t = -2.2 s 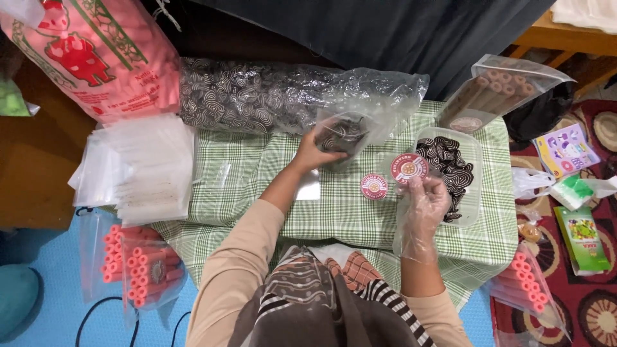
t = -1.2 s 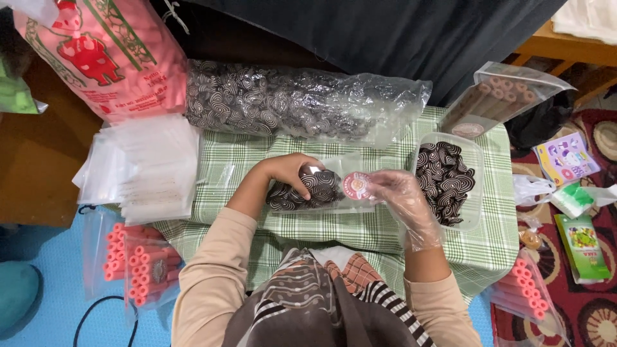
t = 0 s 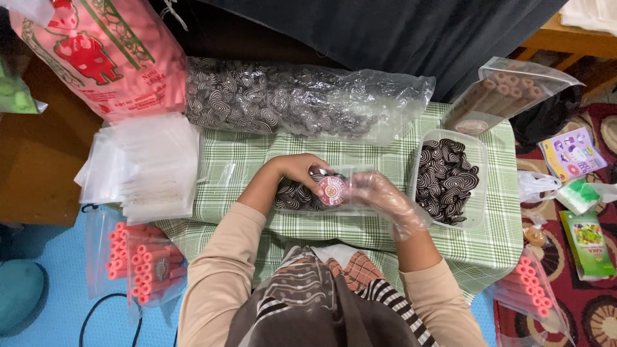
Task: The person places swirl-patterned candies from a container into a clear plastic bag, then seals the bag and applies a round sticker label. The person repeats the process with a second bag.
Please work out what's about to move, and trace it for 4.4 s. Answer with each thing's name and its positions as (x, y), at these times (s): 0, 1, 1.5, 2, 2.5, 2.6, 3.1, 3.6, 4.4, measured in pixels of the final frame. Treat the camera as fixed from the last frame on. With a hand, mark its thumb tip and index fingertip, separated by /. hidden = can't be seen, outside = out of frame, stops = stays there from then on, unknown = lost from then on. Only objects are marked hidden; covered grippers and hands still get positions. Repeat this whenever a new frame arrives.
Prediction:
clear plastic pouch of swirl candies: (316, 189) (316, 189) (316, 188) (334, 178) (339, 185) stops
round pink label: (333, 190) (330, 194) (328, 192) (341, 177) (342, 184) (341, 184) (343, 180) (343, 178) (347, 181)
left hand: (320, 195)/(335, 174) (329, 191)/(333, 177) (329, 189)/(333, 178) (336, 182)/(335, 160) (352, 183)/(344, 151) (348, 183)/(344, 155) (350, 177)/(348, 153) stops
right hand: (328, 195)/(330, 198) (338, 196)/(341, 198) (338, 195)/(339, 190) (379, 165)/(395, 140) (349, 168)/(365, 141) (348, 168)/(380, 131) (357, 149)/(365, 145) (353, 154)/(358, 158) (357, 171)/(358, 170)

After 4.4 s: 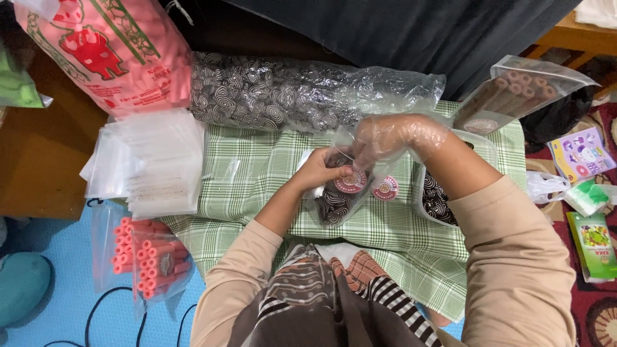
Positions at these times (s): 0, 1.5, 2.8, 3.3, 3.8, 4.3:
left hand: (354, 176)/(355, 150) (306, 193)/(297, 172) (310, 178)/(301, 169) (315, 189)/(300, 165) stops
right hand: (361, 170)/(362, 168) (366, 173)/(363, 172) (377, 178)/(367, 179) (371, 181)/(358, 183) (373, 183)/(362, 183) (379, 180)/(368, 183)

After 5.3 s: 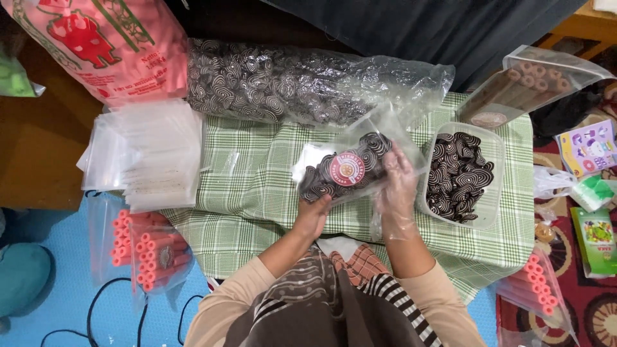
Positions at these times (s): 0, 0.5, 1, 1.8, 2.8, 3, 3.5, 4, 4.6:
clear plastic pouch of swirl candies: (355, 163) (353, 187) (342, 188) (345, 186) (345, 188) (345, 188) (339, 186) stops
round pink label: (347, 169) (350, 195) (339, 197) (345, 196) (344, 196) (344, 196) (334, 192) stops
swirl-patterned candy piece: hidden hidden hidden hidden hidden hidden (433, 119) (482, 175) hidden
left hand: (334, 189)/(322, 178) (333, 206)/(337, 175) (351, 184)/(344, 160) (359, 181)/(351, 160) (356, 184)/(351, 167) (355, 184)/(350, 166) (340, 171)/(341, 157) (336, 172)/(337, 158) (345, 177)/(341, 161)
right hand: (386, 161)/(392, 140) (385, 147)/(375, 141) (370, 149)/(369, 135) (359, 156)/(355, 155) (353, 155)/(351, 155) (357, 147)/(351, 153) (424, 118)/(428, 121) (470, 181)/(488, 173) (350, 166)/(354, 157)

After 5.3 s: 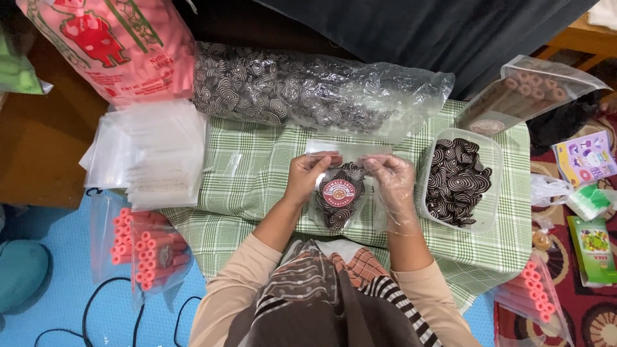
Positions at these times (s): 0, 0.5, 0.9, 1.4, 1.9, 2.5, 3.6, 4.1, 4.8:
clear plastic pouch of swirl candies: (339, 191) (341, 190) (341, 190) (339, 194) (333, 198) (320, 202) (323, 209) stops
round pink label: (338, 193) (340, 192) (340, 193) (338, 198) (332, 202) (316, 208) (321, 216) (323, 213) (323, 211)
left hand: (334, 157)/(336, 153) (332, 154)/(336, 151) (333, 155)/(336, 153) (333, 160)/(337, 158) (337, 165)/(338, 164) (336, 177)/(337, 175) (345, 193)/(345, 192) (346, 190)/(345, 187) (342, 176)/(342, 176)
right hand: (359, 159)/(364, 158) (366, 154)/(370, 160) (365, 155)/(370, 161) (358, 162)/(363, 161) (353, 170)/(358, 167) (345, 192)/(346, 188) (348, 195)/(350, 194) (347, 190)/(349, 191) (349, 189)/(351, 190)

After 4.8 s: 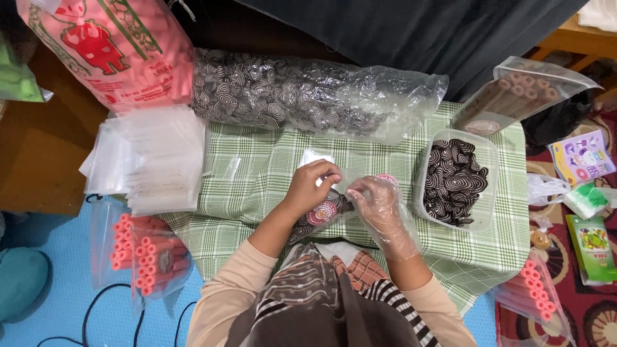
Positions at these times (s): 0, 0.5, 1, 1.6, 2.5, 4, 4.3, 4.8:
clear plastic pouch of swirl candies: (323, 206) (323, 208) (324, 208) (324, 203) (330, 195) (293, 149) (300, 156) (297, 155)
round pink label: (321, 212) (323, 213) (323, 213) (317, 209) (324, 205) (299, 162) (309, 174) (303, 174)
left hand: (340, 177)/(340, 177) (343, 179)/(341, 178) (343, 179)/(342, 179) (333, 171)/(331, 171) (322, 163)/(320, 172) (326, 180)/(308, 161) (339, 190)/(324, 173) (336, 191)/(322, 169)
right hand: (346, 190)/(349, 191) (342, 182)/(345, 182) (341, 181)/(343, 182) (352, 194)/(355, 195) (373, 188)/(370, 196) (357, 180)/(352, 176) (342, 185)/(341, 171) (345, 183)/(339, 176)

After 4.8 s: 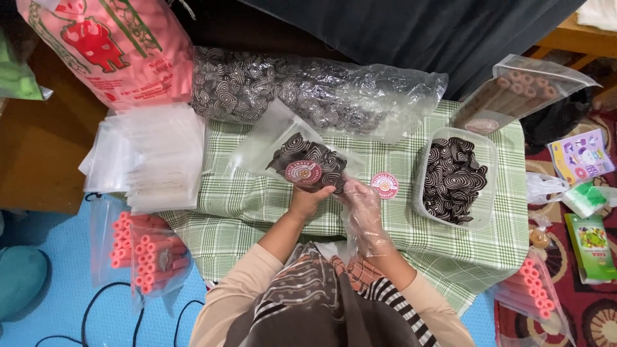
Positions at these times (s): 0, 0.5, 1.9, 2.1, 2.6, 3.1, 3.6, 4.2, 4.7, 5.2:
clear plastic pouch of swirl candies: (297, 154) (294, 153) (417, 179) (569, 148) (558, 130) (534, 121) stops
round pink label: (303, 173) (301, 170) (402, 192) (539, 166) (535, 145) (514, 138) stops
empty clear plastic pouch: hidden hidden hidden hidden hidden hidden hidden (167, 155) (174, 150) (329, 187)
left hand: (336, 190)/(322, 168) (334, 192)/(319, 169) (309, 201)/(306, 165) (282, 172)/(282, 160) (286, 175)/(286, 161) (286, 175)/(285, 161) (267, 173)/(266, 158) (189, 171)/(180, 163) (183, 159)/(192, 145) (279, 178)/(285, 172)
right hand: (345, 181)/(339, 174) (344, 188)/(341, 182) (458, 161)/(434, 170) outside (613, 128)/(605, 129) (590, 114)/(588, 114) (478, 169)/(478, 174) (421, 184)/(425, 189) (438, 180)/(438, 181) (368, 186)/(360, 184)

